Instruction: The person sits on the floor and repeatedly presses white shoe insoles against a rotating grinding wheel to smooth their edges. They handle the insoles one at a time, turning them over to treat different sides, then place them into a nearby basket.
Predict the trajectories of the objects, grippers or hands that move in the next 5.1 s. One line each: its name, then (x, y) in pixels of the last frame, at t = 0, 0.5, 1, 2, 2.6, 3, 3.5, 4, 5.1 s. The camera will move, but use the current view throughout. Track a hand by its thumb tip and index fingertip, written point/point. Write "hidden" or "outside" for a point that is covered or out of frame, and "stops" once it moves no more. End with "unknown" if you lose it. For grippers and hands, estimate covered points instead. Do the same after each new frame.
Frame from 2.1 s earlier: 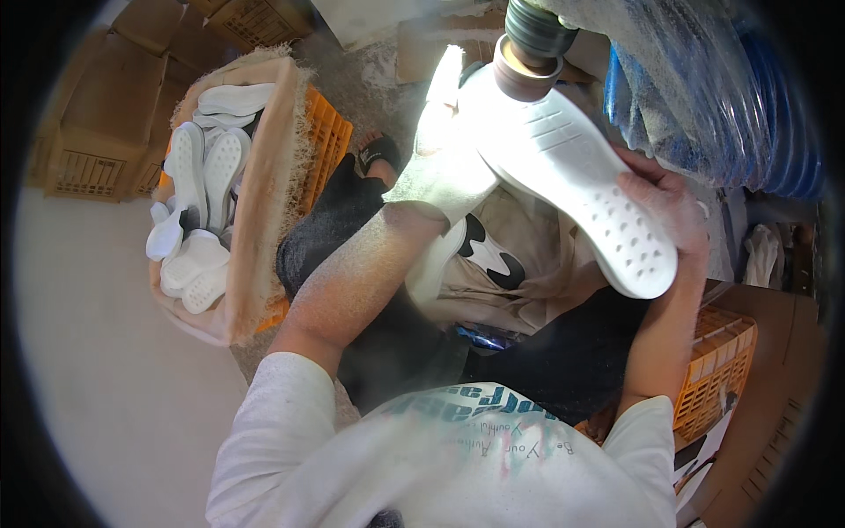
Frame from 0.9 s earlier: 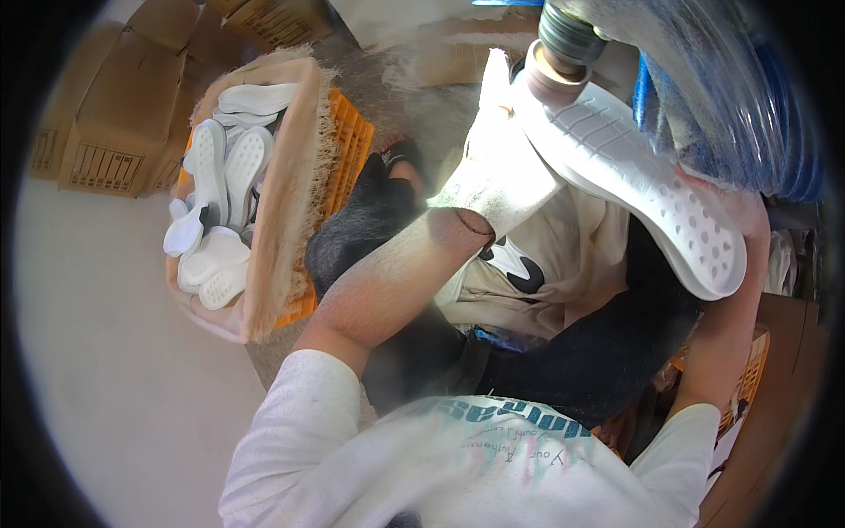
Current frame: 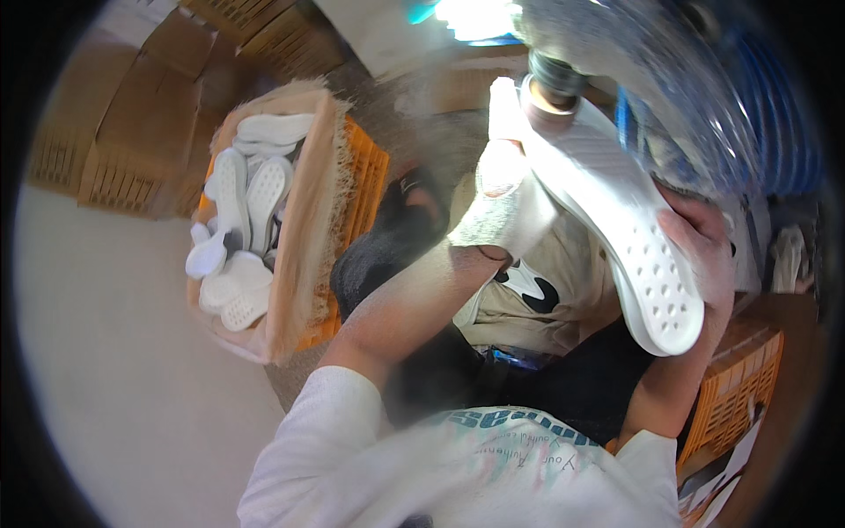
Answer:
white shoe sole: (613, 211) (568, 197) (556, 146) (577, 204) (546, 121) (485, 87) (505, 147) (593, 232) (458, 148)
left hand: (532, 131)/(521, 99) (513, 136)/(503, 108) (517, 137)/(506, 110) (570, 163)/(575, 141) (497, 69)/(491, 59) (464, 50)/(466, 48) (455, 112)/(493, 103) (488, 118)/(541, 114) (409, 116)/(444, 99)
right hand: (665, 211)/(652, 189) (617, 178)/(604, 162) (582, 97)/(589, 83) (606, 313)/(626, 256) (603, 169)/(595, 137) (567, 145)/(562, 113) (547, 236)/(569, 183) (651, 351)/(663, 287) (501, 238)/(523, 177)

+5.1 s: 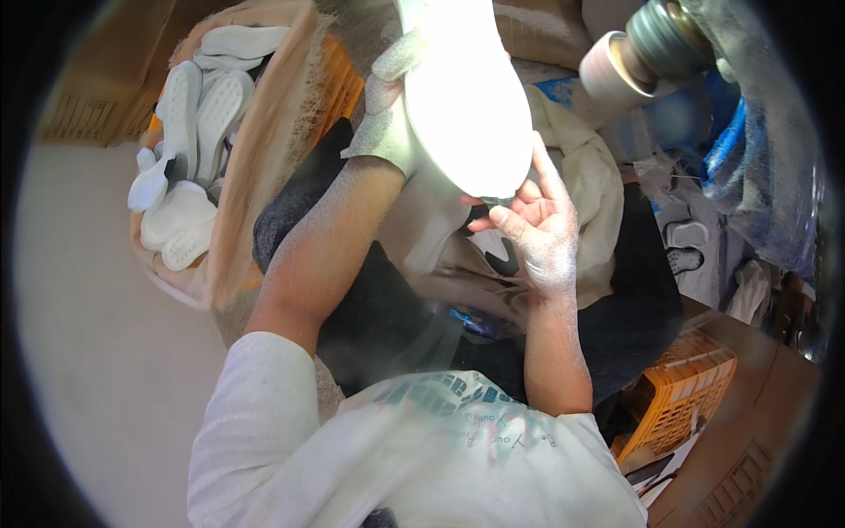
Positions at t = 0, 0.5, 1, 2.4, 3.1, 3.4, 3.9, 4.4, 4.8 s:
white shoe sole: (462, 86) (516, 49) (509, 44) (160, 135) stops
white shoe sole: (494, 247) (494, 247) (494, 247) (546, 146) (581, 186) (635, 188) (641, 184) (644, 198) (635, 205)
left hand: (415, 36)/(460, 27) outside (502, 3)/(510, 0) outside/(503, 6) (487, 11)/(539, 24) (530, 37)/(580, 53) (546, 47)/(593, 59) (544, 64)/(588, 75) (555, 61)/(593, 69)
right hand: (497, 203)/(532, 137) (585, 126)/(600, 87) (583, 119)/(589, 87) (614, 233)/(613, 195) (633, 216)/(621, 171) (680, 197)/(697, 164) (685, 196)/(704, 160) (691, 202)/(696, 177) (689, 225)/(674, 191)

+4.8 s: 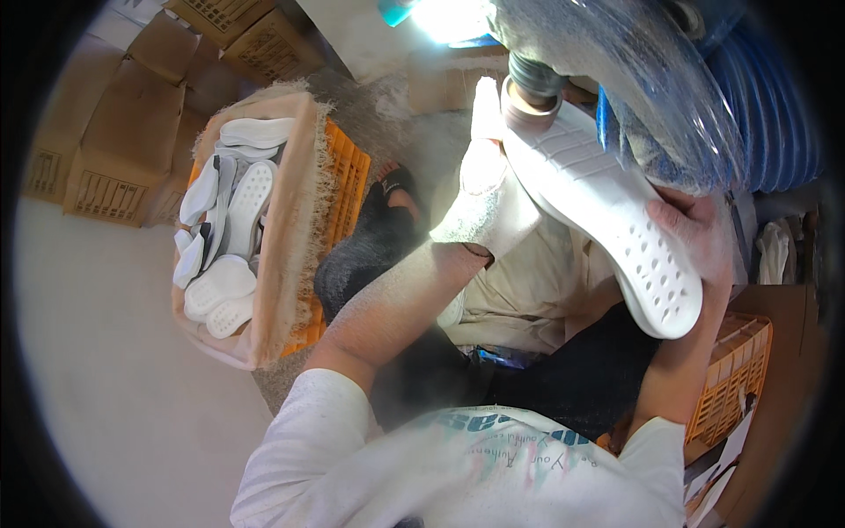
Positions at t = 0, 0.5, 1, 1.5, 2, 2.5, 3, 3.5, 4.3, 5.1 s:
white shoe sole: (605, 207) (566, 216) (536, 148) (595, 159) (562, 200) (542, 133) (486, 97) (504, 139) (578, 199) (244, 155)
white shoe sole: (452, 310) (452, 310) (452, 310) (452, 310) (452, 310) (452, 310) (452, 310) (452, 310) (452, 310) (482, 276)
left hand: (494, 110)/(528, 104) (485, 115)/(514, 105) (485, 116)/(513, 104) (532, 121)/(523, 87) (525, 122)/(544, 107) (491, 72)/(495, 62) (461, 58)/(455, 51) (511, 137)/(486, 104) (463, 116)/(500, 111) (354, 121)/(388, 109)
right hand: (650, 205)/(636, 181) (613, 189)/(600, 171) (568, 91)/(581, 65) (683, 185)/(682, 169) (596, 304)/(614, 246) (592, 176)/(577, 148) (546, 145)/(541, 113) (532, 228)/(562, 181) (660, 309)/(643, 251) (484, 260)/(486, 261)

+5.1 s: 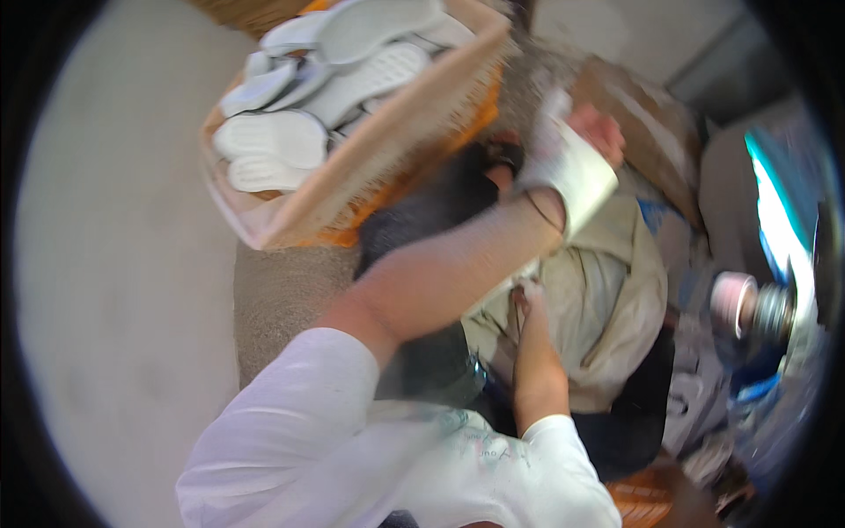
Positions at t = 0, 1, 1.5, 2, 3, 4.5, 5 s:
white shoe sole: (508, 284) (564, 369) (670, 321) (686, 322) (702, 392) (696, 393) (696, 326)
left hand: (552, 95)/(588, 113) (601, 282)/(595, 264) (668, 145)/(687, 178) (690, 141)/(693, 151) (716, 245)/(735, 273) (699, 257)/(719, 264) (696, 259)/(710, 243)
right hand: (521, 273)/(520, 273) (608, 327)/(611, 315) (664, 369)/(672, 346) (681, 368)/(684, 340) (707, 380)/(723, 359) (697, 392)/(693, 366) (711, 274)/(725, 265)

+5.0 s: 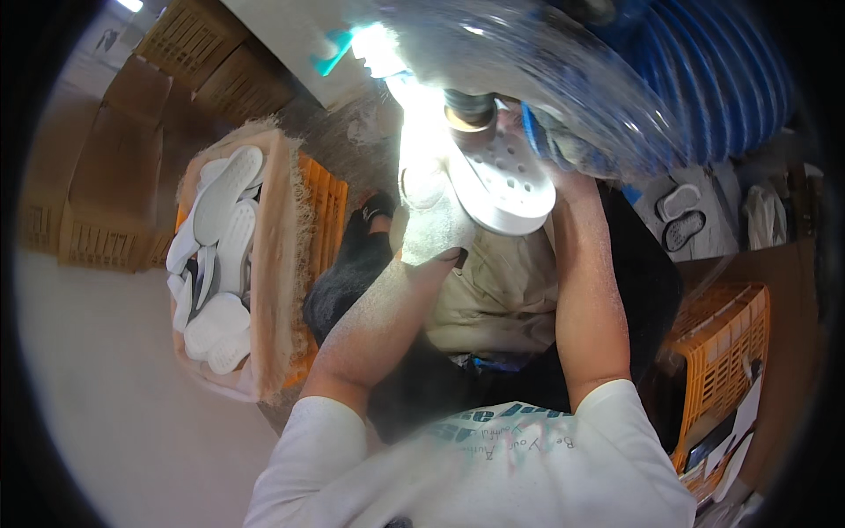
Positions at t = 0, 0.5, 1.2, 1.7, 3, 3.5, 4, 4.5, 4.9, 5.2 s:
white shoe sole: (495, 172) (482, 142) (515, 219) (463, 164) (439, 179) (514, 235) (461, 184) (368, 209) (348, 192) (240, 201)
beige woven sack: (499, 288) (499, 288) (499, 288) (499, 288) (499, 288) (499, 288) (499, 288) (499, 288) (499, 288) (473, 258)
left hand: (440, 140)/(454, 115) (475, 129)/(464, 104) (465, 146)/(494, 130) (436, 120)/(466, 104) (418, 140)/(454, 127) (445, 148)/(483, 139) (412, 135)/(441, 124) (288, 172)/(302, 165) (331, 155)/(349, 143) (292, 159)/(302, 154)
right hand: (509, 122)/(518, 102) (571, 103)/(566, 88) (560, 332)/(591, 266) (552, 226)/(549, 174) (487, 262)/(520, 202) (573, 355)/(601, 279) (592, 256)/(570, 208) (437, 294)/(436, 228) (439, 269)/(440, 225) (529, 227)/(549, 192)

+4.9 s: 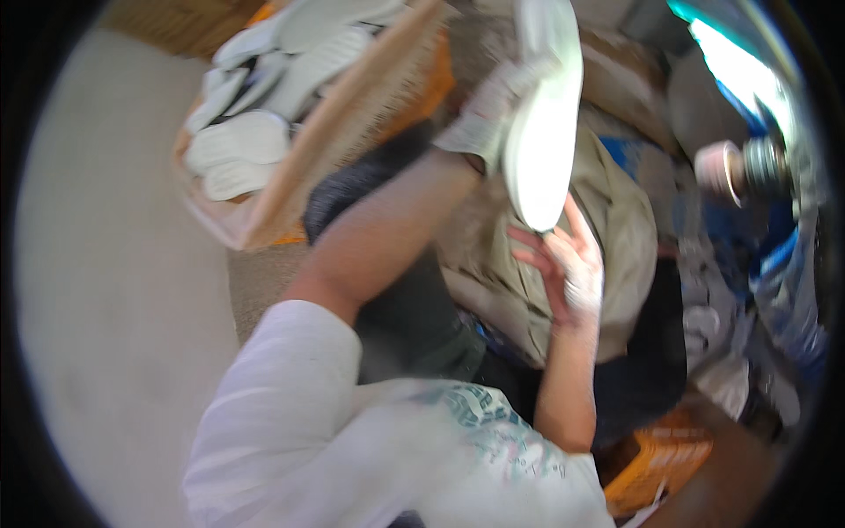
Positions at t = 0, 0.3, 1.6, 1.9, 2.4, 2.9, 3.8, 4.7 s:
white shoe sole: (545, 106) (358, 26) (305, 31) stops
beige woven sack: (548, 251) (545, 238) (564, 192) (573, 198) (544, 183) stops
left hand: (531, 53)/(542, 56) (449, 23)/(456, 26) (521, 251)/(510, 249) (544, 200)/(535, 174) (480, 81)/(469, 72) (460, 86)/(457, 76) (462, 116)/(460, 104) (440, 97)/(439, 94)
right hand: (550, 240)/(562, 195) (602, 247)/(636, 232) (637, 234)/(651, 227) (738, 262)/(751, 264) (775, 239)/(785, 236) (613, 357)/(622, 349) (613, 506)/outside (601, 518)/outside

